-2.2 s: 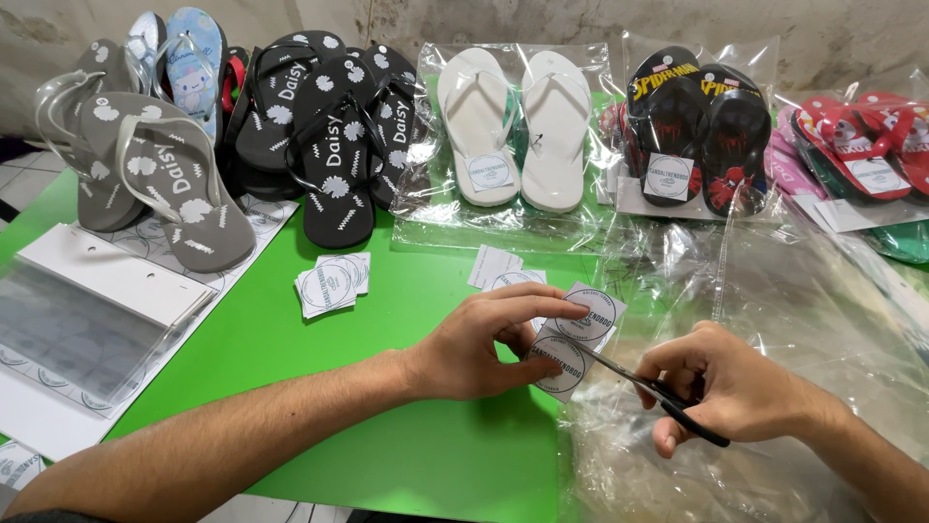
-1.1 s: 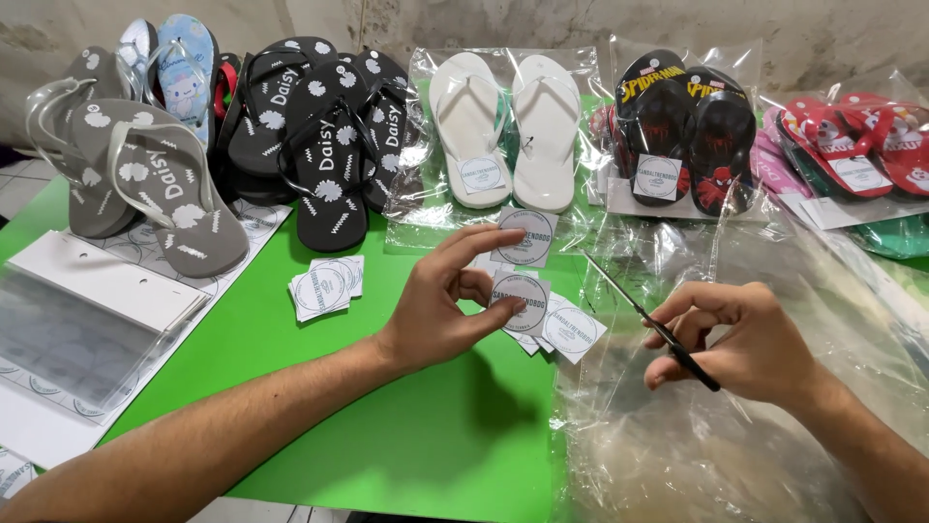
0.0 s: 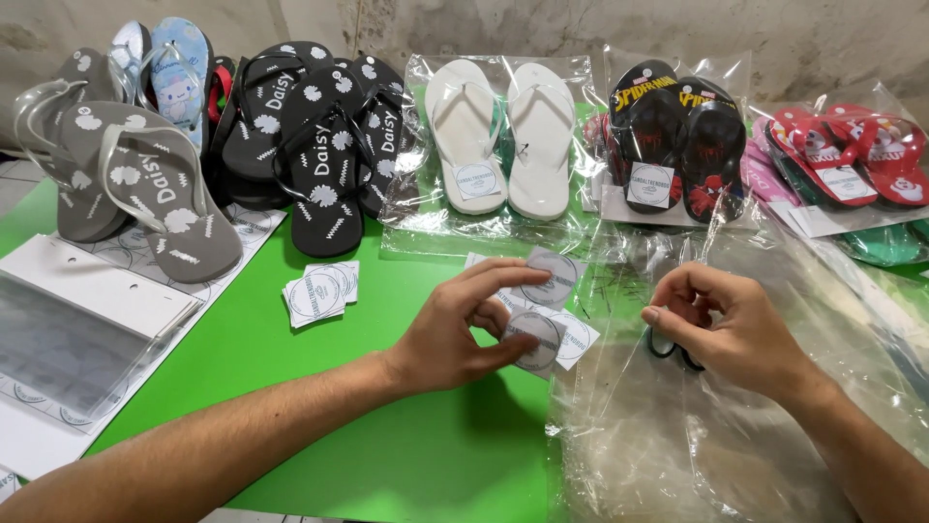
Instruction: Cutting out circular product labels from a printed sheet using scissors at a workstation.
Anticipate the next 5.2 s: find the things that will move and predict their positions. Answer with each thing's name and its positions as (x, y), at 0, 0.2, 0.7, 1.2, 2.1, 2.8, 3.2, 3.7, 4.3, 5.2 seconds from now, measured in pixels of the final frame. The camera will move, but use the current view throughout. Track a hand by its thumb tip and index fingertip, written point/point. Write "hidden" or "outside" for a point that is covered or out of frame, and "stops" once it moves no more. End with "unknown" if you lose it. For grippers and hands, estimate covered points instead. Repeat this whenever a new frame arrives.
black-handled scissors: (674, 340) (678, 332) (704, 319) stops
round-logo paper label: (547, 278) (582, 320) (588, 337) (579, 333) (575, 327) (590, 301) (556, 340) (573, 293) (586, 282) (602, 280)
round-logo paper label: (533, 341) (549, 380) (547, 392) (541, 386) (540, 385) (538, 348) (546, 344) hidden hidden hidden
loose pile of cut paper labels: (566, 334) (566, 334) (566, 334) (566, 334) (566, 334) (566, 334) (566, 334) (566, 334) (552, 332) (537, 311)
left hand: (530, 342)/(545, 280) (550, 382)/(574, 326) (546, 393)/(579, 347) (540, 388)/(572, 341) (540, 386)/(572, 335) (538, 347)/(545, 271) (538, 325)/(536, 271) (527, 326)/(538, 271) (529, 348)/(547, 299) (517, 316)/(527, 268)
right hand: (646, 315)/(658, 316) (648, 354)/(646, 341) (649, 371)/(620, 352) (678, 322)/(701, 329) (730, 375)/(707, 329) (598, 303)/(602, 309) (565, 343)/(573, 339) (579, 293)/(584, 252) (600, 287)/(606, 263) (615, 288)/(613, 270)

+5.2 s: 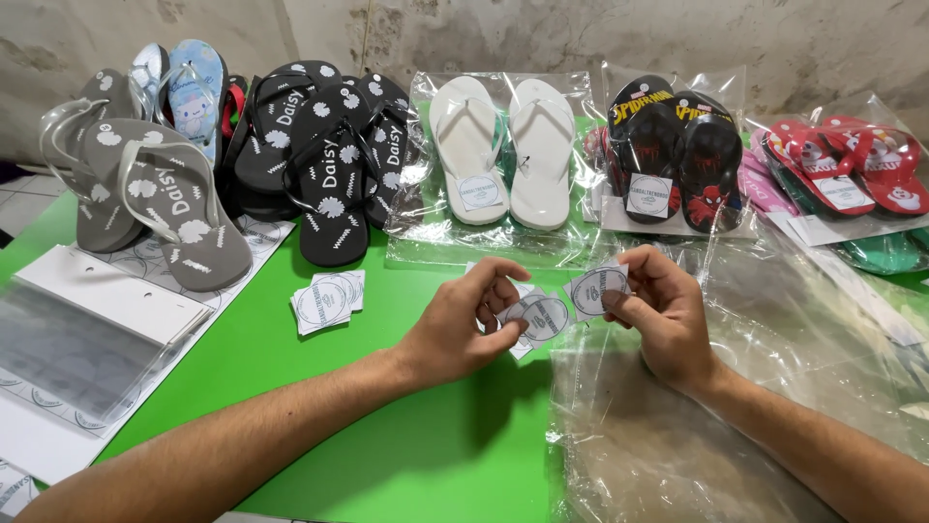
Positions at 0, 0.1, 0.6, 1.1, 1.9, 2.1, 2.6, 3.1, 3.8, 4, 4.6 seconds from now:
round-logo paper label: (598, 289) (588, 297) (556, 320) (553, 329) (557, 325) (550, 326) (571, 305) (568, 305) (566, 308) (565, 309) (558, 318)
loose pile of cut paper labels: (531, 318) (532, 315) (494, 295) (494, 295) (494, 295) (494, 295) (494, 295) (519, 323) (519, 337) stops
left hand: (515, 324)/(525, 278) (517, 320)/(524, 273) (538, 339)/(540, 295) (534, 354)/(552, 303) (528, 338)/(545, 309) (526, 335)/(544, 312) (491, 305)/(500, 280) (500, 333)/(489, 307) (502, 352)/(520, 300) (508, 355)/(509, 310) (488, 322)/(487, 291)
right hand: (611, 297)/(609, 280) (594, 302)/(593, 282) (567, 316)/(561, 313) (563, 317)/(551, 307) (568, 319)/(556, 314) (561, 321)/(550, 315) (578, 304)/(574, 299) (582, 306)/(573, 299) (580, 311)/(573, 300) (579, 313)/(571, 301) (572, 318)/(566, 304)

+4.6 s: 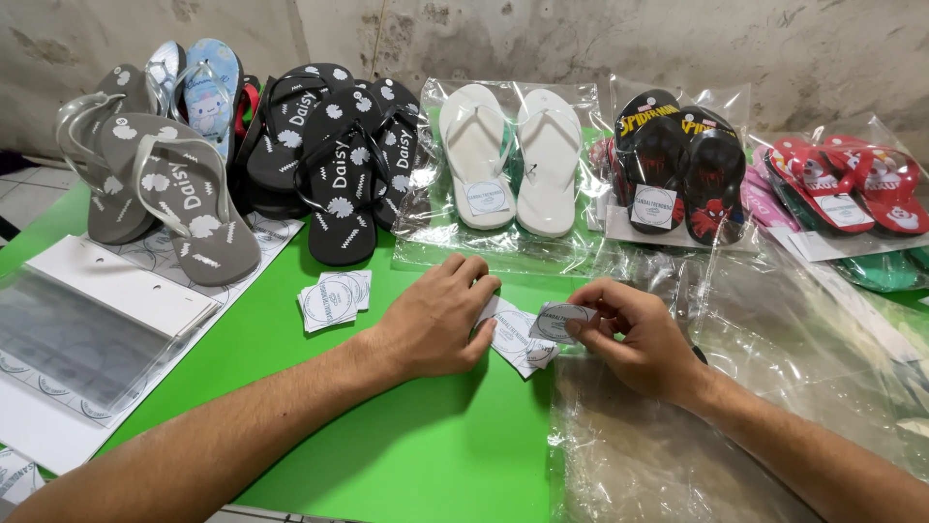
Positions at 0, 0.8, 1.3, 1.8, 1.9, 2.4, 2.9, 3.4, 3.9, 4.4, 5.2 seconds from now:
round-logo paper label: (562, 323) (544, 350) (543, 351) (544, 350) (543, 351) (544, 351) (544, 348) (552, 340) (555, 329) (572, 298) (569, 302)
left hand: (493, 325)/(492, 294) (518, 345)/(503, 313) (511, 342)/(500, 312) (510, 291)/(491, 290) (519, 305)/(497, 302) (515, 331)/(500, 321) (498, 325)/(519, 310) (526, 346)/(551, 307) (526, 340)/(550, 303) (509, 312)/(517, 292) (507, 324)/(504, 314)
right hand: (576, 323)/(570, 309) (561, 345)/(544, 327) (561, 338)/(542, 327) (562, 340)/(547, 329) (563, 338)/(548, 330) (562, 338)/(549, 330) (561, 336)/(549, 329) (567, 336)/(559, 317) (569, 327)/(561, 311) (590, 301)/(585, 289) (588, 304)/(579, 292)

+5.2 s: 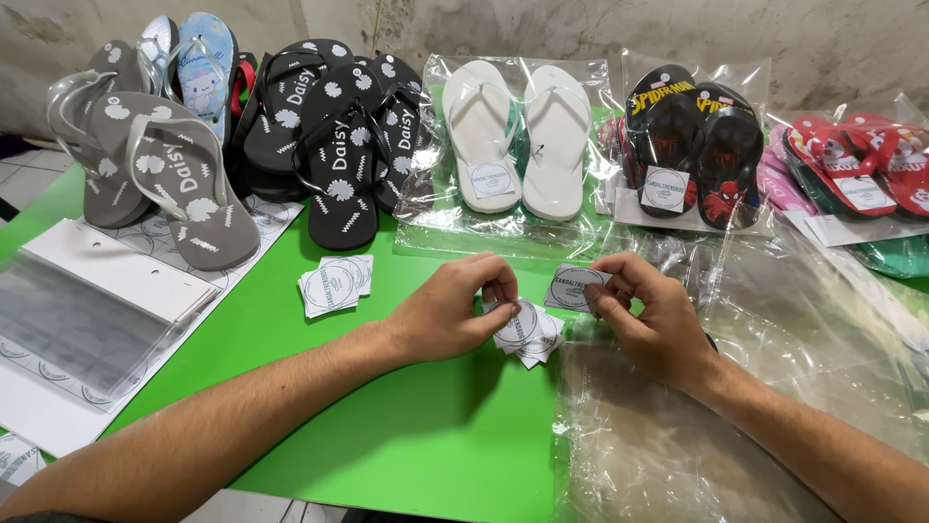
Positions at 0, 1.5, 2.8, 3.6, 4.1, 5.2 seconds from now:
round-logo paper label: (576, 288) (564, 309) (564, 306) (560, 322) (555, 329) (550, 316)
loose pile of cut paper labels: (527, 331) (526, 332) (501, 305) (519, 335) (523, 335) (525, 327)
left hand: (512, 310)/(509, 301) (535, 324)/(532, 307) (505, 323)/(499, 282) (529, 319)/(527, 295) (530, 312)/(541, 284) (531, 304)/(539, 292)
right hand: (596, 290)/(586, 277) (580, 305)/(578, 296) (574, 301)/(570, 287) (571, 314)/(564, 296) (571, 321)/(565, 314) (572, 307)/(561, 281)

